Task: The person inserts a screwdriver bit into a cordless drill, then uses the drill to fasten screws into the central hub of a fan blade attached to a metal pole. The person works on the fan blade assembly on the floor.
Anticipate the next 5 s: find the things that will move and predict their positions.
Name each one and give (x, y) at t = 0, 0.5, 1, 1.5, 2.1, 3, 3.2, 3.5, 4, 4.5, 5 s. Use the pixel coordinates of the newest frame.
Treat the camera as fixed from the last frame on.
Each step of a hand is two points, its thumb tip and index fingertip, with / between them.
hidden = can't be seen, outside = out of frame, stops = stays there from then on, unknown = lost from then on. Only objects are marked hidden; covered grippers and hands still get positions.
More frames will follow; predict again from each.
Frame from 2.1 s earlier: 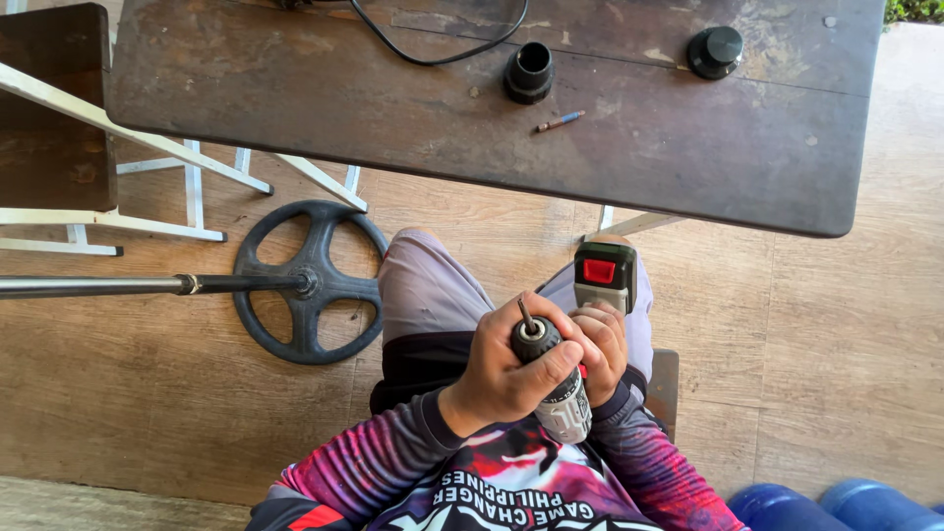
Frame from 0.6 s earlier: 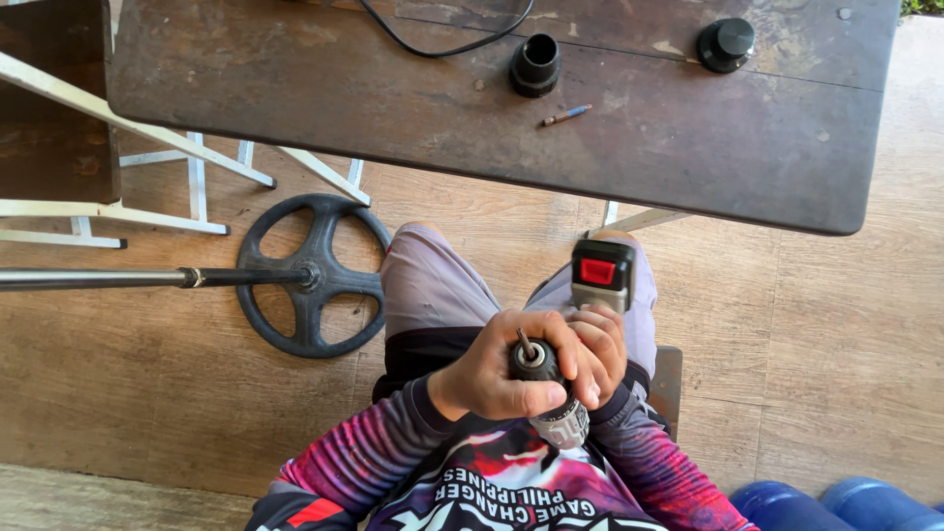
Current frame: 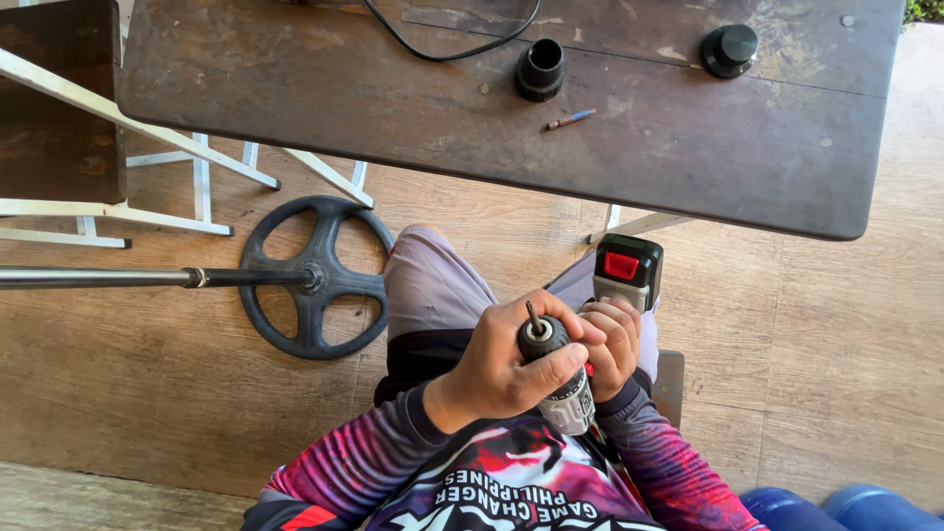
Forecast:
grey and black cordless drill with bit: (574, 363) (571, 369) (562, 374) (574, 388) (576, 384) (582, 389) (587, 383) (587, 372) (583, 382) (595, 380) (607, 377)
left hand: (576, 354)/(572, 335) (571, 366)/(572, 348) (552, 337)/(553, 334) (545, 356)/(544, 345) (546, 335)/(545, 327) (546, 359)/(540, 351) (555, 360)/(550, 353) (552, 327)/(550, 321) (575, 316)/(578, 291) (599, 336)/(603, 323) (608, 347)/(611, 328)
right hand: (565, 332)/(579, 323) (558, 337)/(577, 324) (553, 342)/(566, 329) (564, 377)/(562, 340) (533, 387)/(544, 354) (534, 393)/(551, 353) (537, 397)/(538, 364) (545, 395)/(533, 364) (562, 341)/(564, 314) (584, 348)/(588, 341) (605, 334)/(596, 322)

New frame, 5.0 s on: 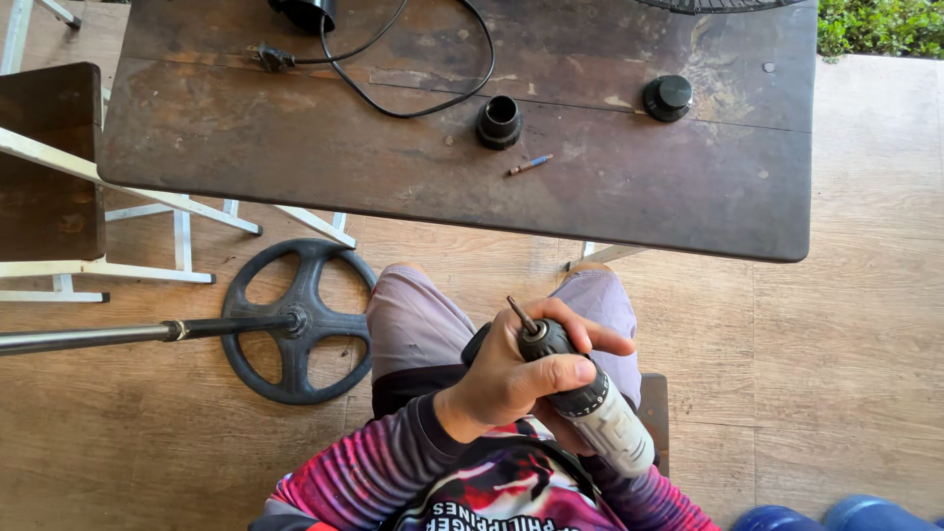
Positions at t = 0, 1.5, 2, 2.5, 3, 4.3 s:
grey and black cordless drill with bit: (587, 398) (535, 401) (517, 409) (582, 323) (572, 392) (543, 341)
left hand: (580, 369)/(582, 350) (578, 381)/(583, 374) (503, 390)/(516, 388) (559, 292)/(554, 228) (591, 431)/(573, 419) (564, 276)/(572, 251)
right hand: (586, 356)/(577, 343) (581, 409)/(559, 402) (547, 403)/(534, 398) (553, 362)/(536, 343) (560, 390)/(547, 375) (574, 353)/(521, 340)

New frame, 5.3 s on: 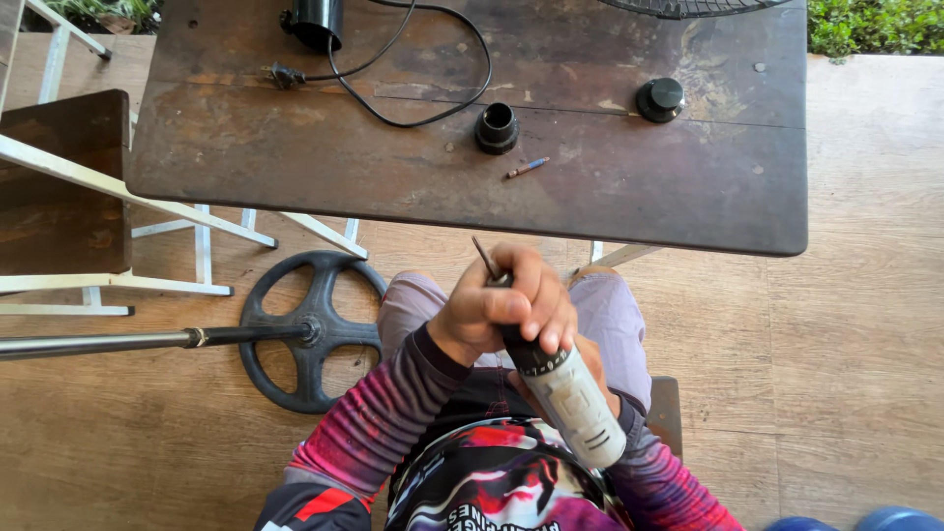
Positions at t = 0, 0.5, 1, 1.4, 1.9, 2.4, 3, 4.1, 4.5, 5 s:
grey and black cordless drill with bit: (555, 376) (556, 359) (562, 415) (553, 363) (562, 407) (560, 356) (549, 366) (572, 363) (567, 362) (548, 378)
left hand: (519, 309)/(509, 312) (558, 310)/(545, 319) (472, 428)/(551, 412) (562, 338)/(557, 341) (507, 417)/(558, 400) (561, 314)/(550, 319) (569, 331)/(568, 333) (575, 404)/(588, 339) (568, 406)/(573, 322) (563, 444)/(557, 446)
right hand: (520, 375)/(529, 352) (551, 344)/(560, 323) (532, 383)/(530, 356) (552, 350)/(561, 331) (533, 385)/(532, 353) (552, 344)/(560, 324) (546, 347)/(555, 322) (543, 343)/(559, 330) (539, 341)/(558, 337) (542, 381)/(539, 352)

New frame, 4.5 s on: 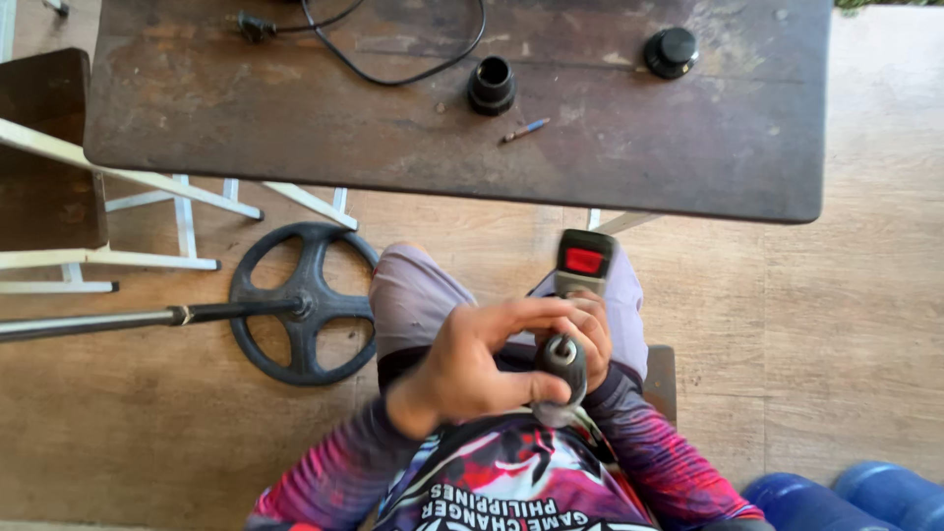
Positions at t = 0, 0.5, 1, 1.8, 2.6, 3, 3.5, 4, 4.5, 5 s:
grey and black cordless drill with bit: (568, 347) (548, 363) (550, 334) (532, 370) (583, 305) (580, 320) (572, 343) (571, 337) (570, 335) (560, 343)
left hand: (569, 393)/(574, 306) (564, 432)/(558, 433) (548, 315)/(535, 319) (457, 264)/(483, 285) (545, 211)/(563, 227) (556, 262)/(608, 222) (598, 320)/(609, 306) (599, 323)/(596, 309) (582, 318)/(578, 307) (564, 324)/(567, 308)
right hand: (538, 325)/(557, 320) (541, 365)/(538, 336) (538, 325)/(547, 313) (518, 332)/(510, 321) (540, 332)/(534, 310) (529, 324)/(541, 302) (554, 310)/(562, 284) (556, 303)/(569, 283) (555, 304)/(572, 292) (542, 313)/(553, 293)

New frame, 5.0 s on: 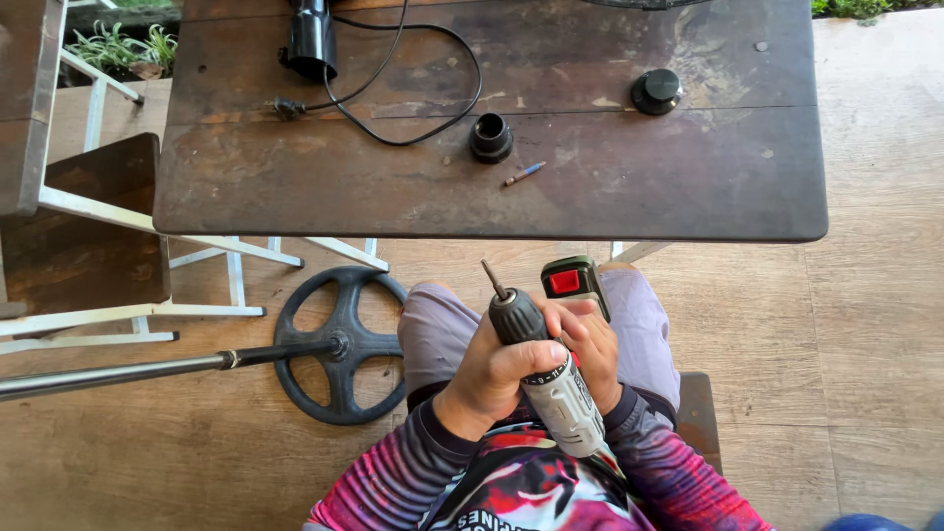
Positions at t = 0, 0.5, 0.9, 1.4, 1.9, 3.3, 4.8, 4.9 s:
grey and black cordless drill with bit: (555, 372) (557, 376) (580, 363) (581, 383) (584, 323) (590, 341) (582, 362) (582, 365)
left hand: (549, 354)/(553, 337) (553, 358)/(558, 336) (539, 390)/(589, 331) (574, 356)/(592, 340) (565, 261)/(575, 254) (579, 314)/(576, 289) (565, 363)/(574, 341) (565, 367)/(572, 349)
right hand: (542, 342)/(550, 322) (540, 345)/(553, 327) (547, 384)/(548, 343) (544, 376)/(545, 346) (552, 352)/(559, 317) (573, 352)/(567, 324) (536, 394)/(529, 383) (535, 394)/(530, 387)

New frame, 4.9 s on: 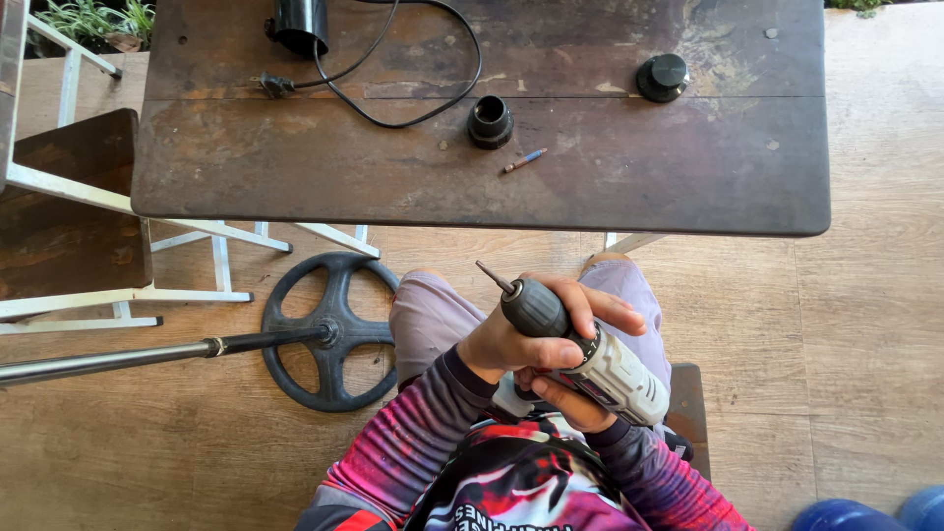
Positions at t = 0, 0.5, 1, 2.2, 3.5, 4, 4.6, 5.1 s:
grey and black cordless drill with bit: (586, 354) (589, 345) (584, 329) (559, 341) (556, 349) (570, 349) (577, 315) (573, 390)
left hand: (571, 356)/(579, 338) (578, 344)/(598, 314) (560, 289)/(588, 267) (544, 298)/(575, 288) (526, 294)/(583, 283) (533, 289)/(597, 283) (552, 267)/(576, 261) (572, 365)/(584, 346)
right hand: (534, 381)/(529, 374) (561, 383)/(536, 359) (542, 362)/(539, 320) (539, 338)/(546, 315) (543, 335)/(559, 311) (539, 347)/(551, 316) (552, 345)/(550, 315) (568, 350)/(556, 329)

